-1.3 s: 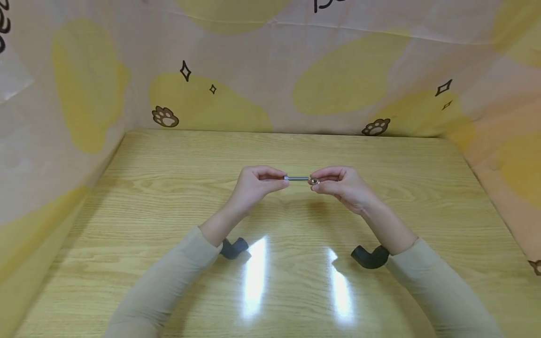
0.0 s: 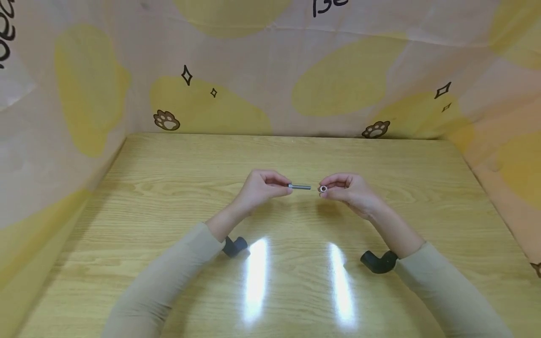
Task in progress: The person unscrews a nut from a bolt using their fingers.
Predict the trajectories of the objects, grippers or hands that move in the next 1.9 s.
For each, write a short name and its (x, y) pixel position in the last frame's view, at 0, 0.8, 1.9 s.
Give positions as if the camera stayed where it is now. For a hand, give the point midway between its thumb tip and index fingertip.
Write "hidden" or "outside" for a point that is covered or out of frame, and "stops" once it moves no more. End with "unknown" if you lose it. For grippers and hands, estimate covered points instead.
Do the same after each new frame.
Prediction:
silver hex nut: (323, 189) (320, 195) (314, 199)
right hand: (318, 192) (315, 197) (309, 202)

